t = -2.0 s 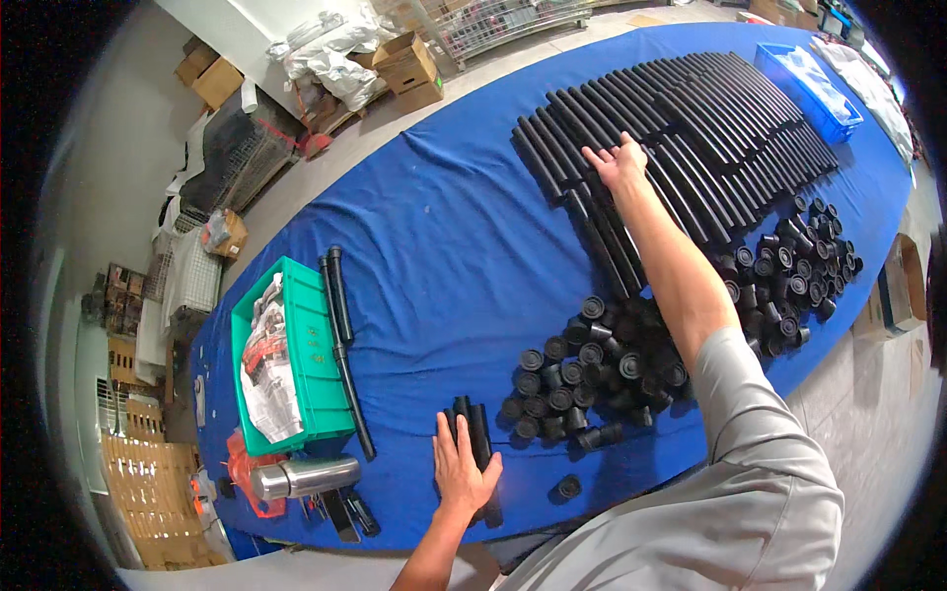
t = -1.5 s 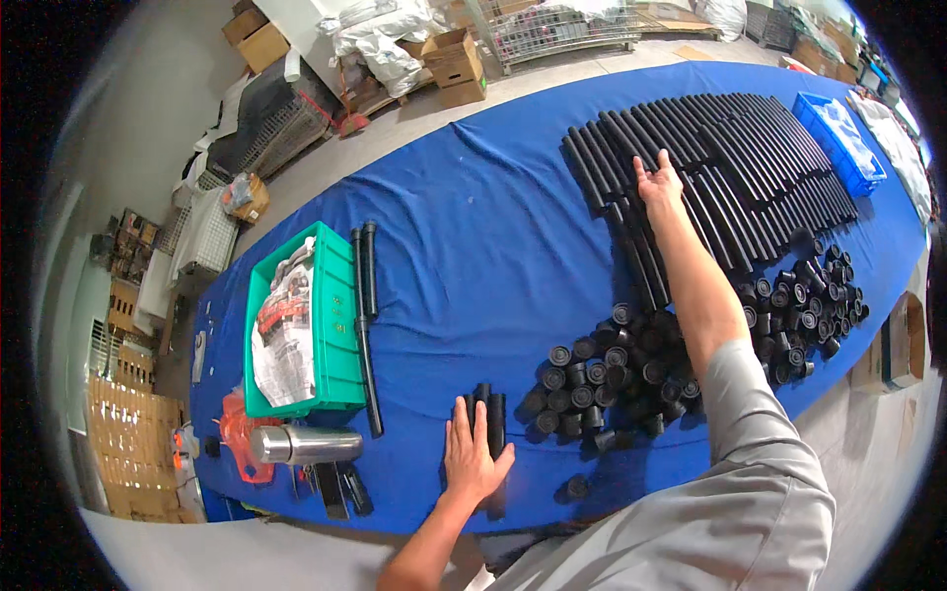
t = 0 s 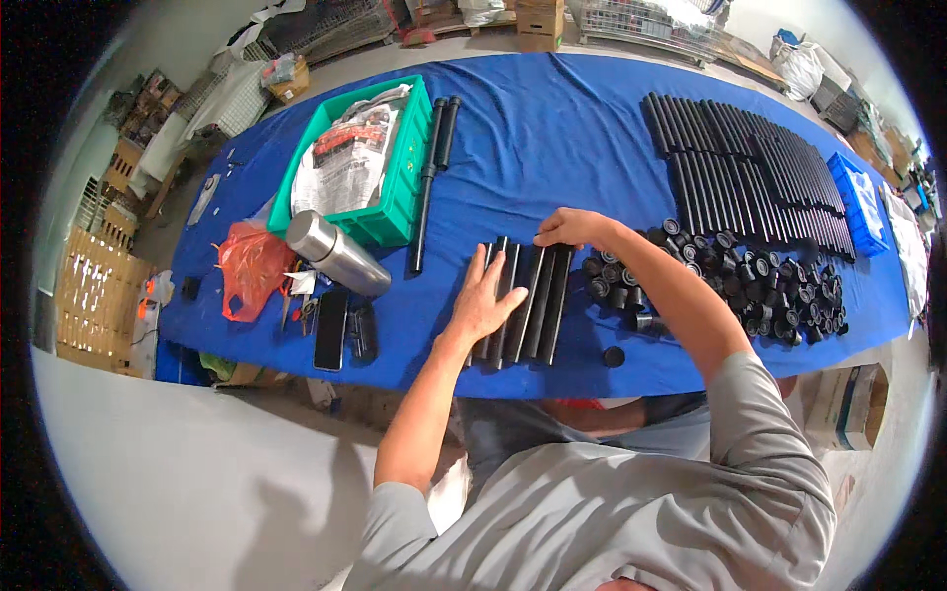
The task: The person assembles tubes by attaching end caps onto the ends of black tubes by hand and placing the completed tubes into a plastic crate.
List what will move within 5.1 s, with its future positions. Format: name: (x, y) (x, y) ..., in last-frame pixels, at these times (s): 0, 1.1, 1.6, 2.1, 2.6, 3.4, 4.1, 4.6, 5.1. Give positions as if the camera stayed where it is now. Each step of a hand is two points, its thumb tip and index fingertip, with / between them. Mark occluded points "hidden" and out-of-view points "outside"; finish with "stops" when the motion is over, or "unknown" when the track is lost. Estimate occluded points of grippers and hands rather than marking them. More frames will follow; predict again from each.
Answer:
bunch of black tubes: (545, 303) (582, 279) stops
bunch of black tubes: hidden (780, 167) (780, 167) (780, 167) (780, 167) (780, 167) (778, 166) (775, 169) (724, 128)
left hand: (523, 293)/(498, 251) (552, 319)/(552, 282) (547, 323)/(542, 285) (550, 325)/(544, 287) (550, 327)/(546, 288) (550, 329)/(546, 289) (553, 327)/(547, 288) (562, 328)/(561, 289) (569, 320)/(566, 282)
right hand: (535, 242)/(544, 247) (633, 132)/(629, 134) (796, 200)/(782, 206) (794, 195)/(783, 199) (793, 193)/(785, 196) (798, 198)/(783, 206) (791, 197)/(780, 200) (791, 202)/(783, 199) (780, 148)/(773, 146)

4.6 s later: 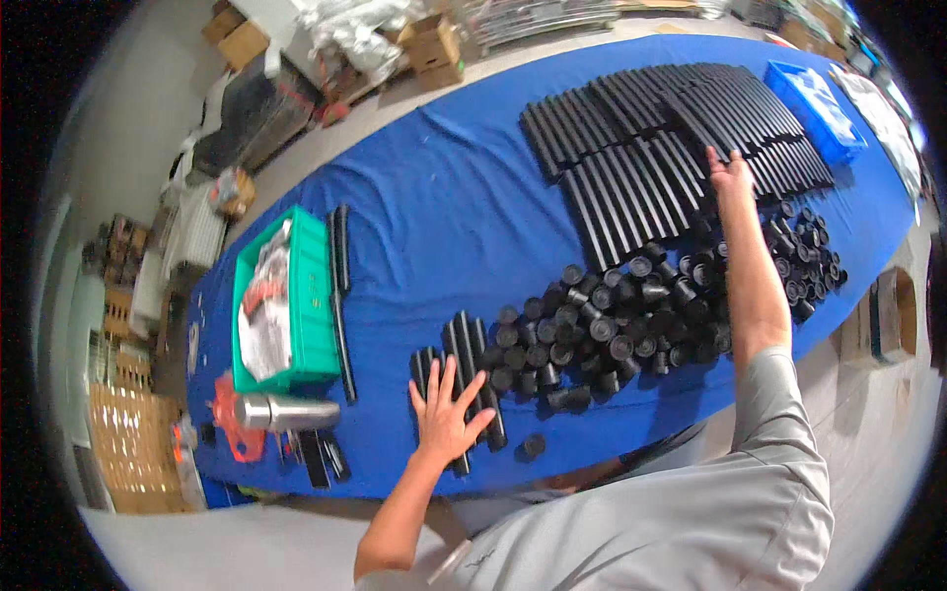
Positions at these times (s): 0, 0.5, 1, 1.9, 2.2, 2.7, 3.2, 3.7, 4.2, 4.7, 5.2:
bunch of black tubes: (698, 123) (602, 119) (396, 404) (415, 415) (415, 415) (430, 393) stops
black tube: hidden hidden hidden hidden (380, 437) (380, 437) (380, 437) (380, 437) (395, 416) (383, 423) (444, 543)
black end cap: (534, 445) (534, 445) (534, 445) (534, 445) (534, 445) (534, 445) (534, 445) (534, 445) (573, 446) (652, 409) (652, 409)
left hand: (494, 412)/(482, 375) (497, 403)/(484, 366) (339, 413)/(329, 398) (432, 420)/(408, 389) (433, 421)/(407, 390) (431, 418)/(403, 387) (445, 399)/(417, 367) (443, 424)/(426, 398) (406, 403)/(385, 378) (412, 410)/(387, 385) (504, 496)/(492, 471)
right hand: (735, 148)/(725, 147) (687, 103)/(678, 105) (402, 325)/(407, 329) (394, 351)/(394, 332) (381, 344)/(373, 321) (621, 259)/(620, 249) (632, 242)/(641, 230) (583, 450)/(583, 422) (580, 443)/(586, 422) (664, 414)/(682, 383) (516, 518)/(513, 472)

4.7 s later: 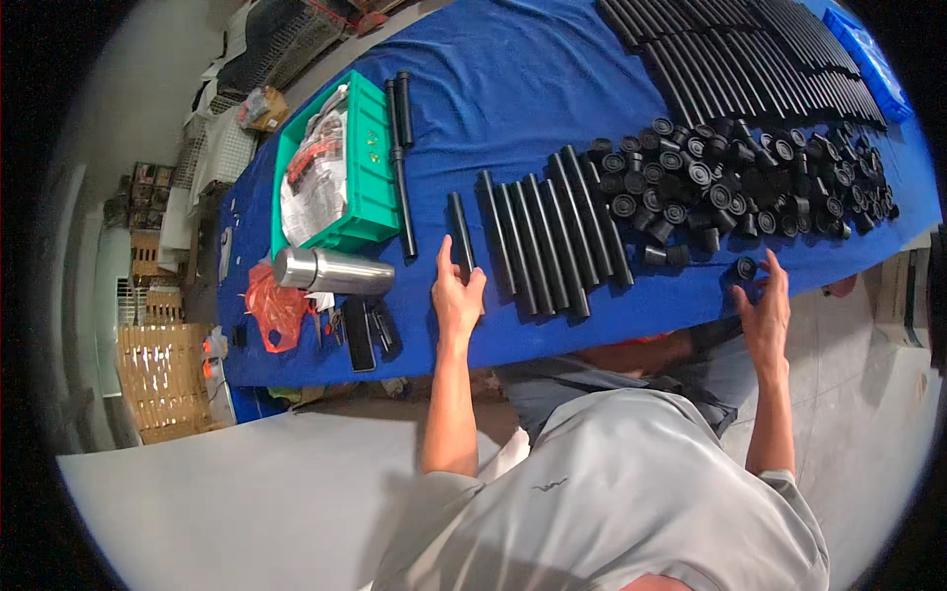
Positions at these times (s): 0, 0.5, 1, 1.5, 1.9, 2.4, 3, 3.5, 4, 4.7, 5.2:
black tube: (466, 251) (590, 354) (673, 365) (676, 362) (663, 342) (646, 342) (625, 332) (688, 350) (667, 336) (658, 364) (640, 328)
left hand: (477, 273)/(450, 245) (588, 360)/(576, 330) (591, 409)/(585, 376) (590, 415)/(601, 389) (562, 384)/(570, 356) (521, 349)/(540, 348) (536, 350)/(523, 306) (563, 388)/(582, 348) (558, 374)/(583, 356) (535, 383)/(564, 364) (529, 336)/(537, 312)
right hand: (744, 289)/(764, 255) (604, 384)/(604, 325) (605, 403)/(609, 377) (607, 400)/(617, 382) (600, 419)/(601, 347) (603, 389)/(595, 350) (608, 406)/(596, 357) (609, 394)/(600, 362) (597, 374)/(607, 345) (588, 392)/(592, 366) (724, 276)/(747, 245)

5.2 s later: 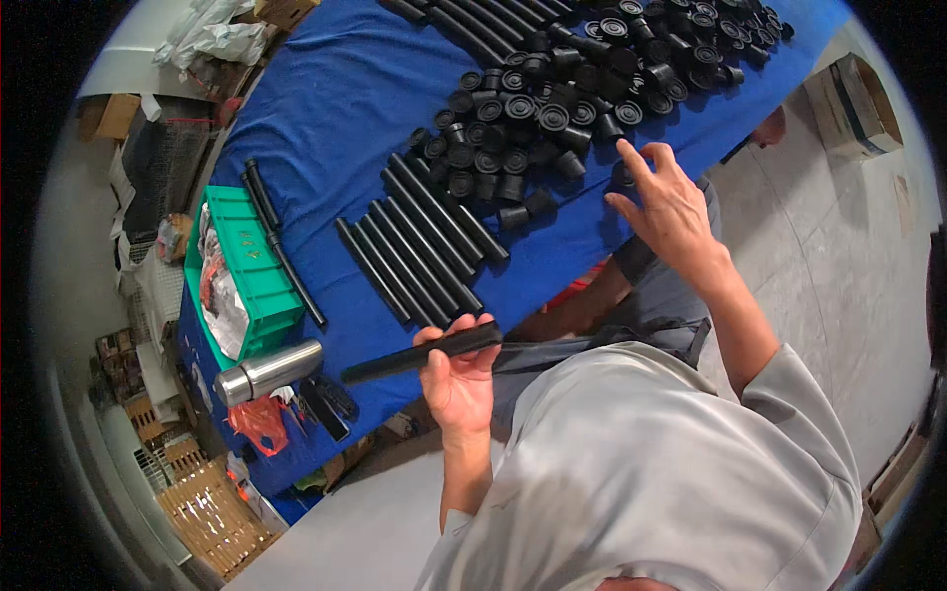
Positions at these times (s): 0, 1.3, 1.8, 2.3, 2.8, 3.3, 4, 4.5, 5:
black tube: (423, 355) (435, 355) (442, 351) (446, 344) (455, 350) (453, 343) (457, 339) (463, 332) (462, 329)
black end cap: (624, 174) (529, 326) (535, 327) (533, 323) (546, 318) (543, 315) (549, 313) (558, 305) (559, 299)
left hand: (430, 356)/(431, 329) (484, 340)/(458, 322) (495, 334)/(470, 324) (493, 330)/(473, 319) (453, 354)/(438, 334) (447, 346)/(434, 325) (453, 344)/(441, 322) (460, 335)/(451, 316) (452, 327)/(453, 312)
right hand: (620, 193)/(628, 147) (541, 340)/(523, 307) (543, 340)/(528, 307) (546, 337)/(527, 304) (538, 339)/(530, 314) (536, 338)/(528, 298) (539, 334)/(534, 310) (550, 327)/(542, 284) (548, 312)/(546, 287)

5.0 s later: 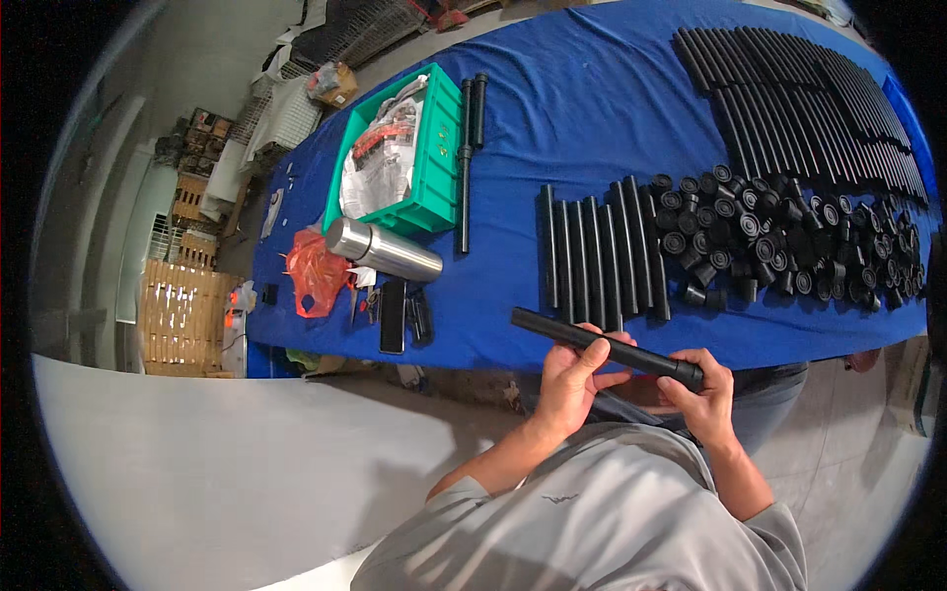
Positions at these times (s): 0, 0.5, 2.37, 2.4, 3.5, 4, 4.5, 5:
black tube: (604, 347) (612, 355) (474, 203) stops
black end cap: (690, 375) (698, 370) (477, 154) stops
black tube: (549, 247) (549, 247) (549, 247) (549, 247) (549, 247) (549, 247) (525, 251) (524, 252)
black end cap: hidden hidden hidden hidden hidden hidden (778, 263) (798, 288)
left hand: (596, 340)/(598, 329) (599, 365)/(614, 343) (493, 195)/(478, 181) (494, 194)/(478, 177) (617, 135)/(615, 123) (540, 244)/(537, 226) (530, 257)/(507, 234) (527, 257)/(505, 233)
right hand: (661, 379)/(671, 361) (676, 376)/(685, 352) (715, 337)/(721, 324) (712, 338)/(718, 325) (712, 344)/(717, 333) (710, 339)/(715, 329) (763, 276)/(783, 254) (784, 299)/(803, 276)

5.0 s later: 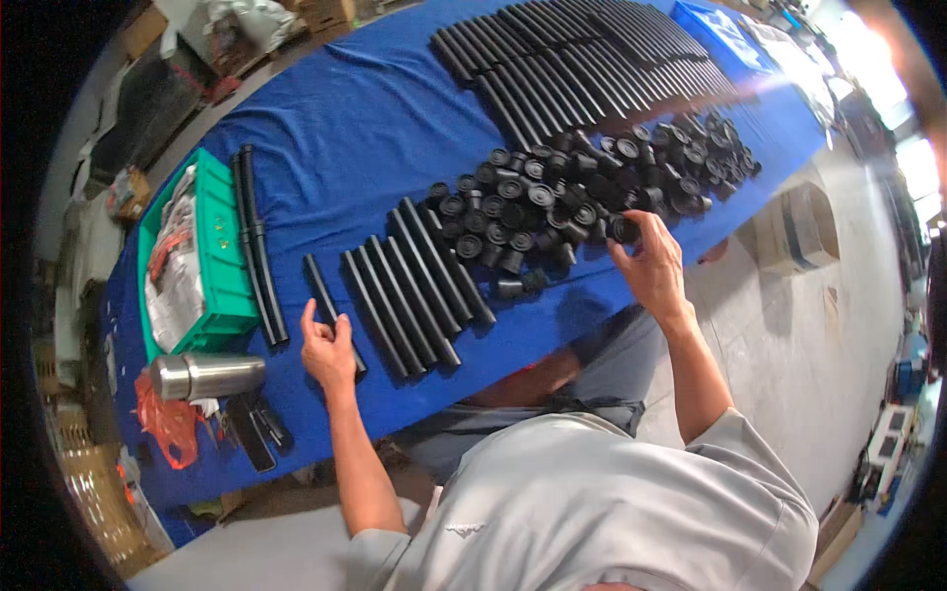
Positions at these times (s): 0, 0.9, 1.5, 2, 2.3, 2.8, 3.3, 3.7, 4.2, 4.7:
black tube: (334, 313) (335, 316) (336, 314) (337, 315) (337, 313) (323, 323) (489, 427) (484, 434) (485, 441) (415, 426)
black end cap: (624, 230) (632, 243) (633, 260) (612, 264) (606, 258) stops
left hand: (341, 315)/(312, 300) (338, 317)/(314, 294) (339, 317)/(317, 297) (342, 316)/(319, 298) (342, 316)/(320, 298) (326, 322)/(319, 307) (469, 440)/(447, 416) (472, 461)/(457, 435) (468, 460)/(478, 455) (380, 436)/(386, 407)
right hand: (613, 245)/(625, 217) (616, 259)/(646, 233) (622, 270)/(630, 250) (595, 274)/(611, 251) (593, 271)/(610, 249) (546, 382)/(552, 360) (494, 446)/(473, 420) (495, 446)/(480, 422) (496, 446)/(484, 420) (500, 469)/(468, 405)

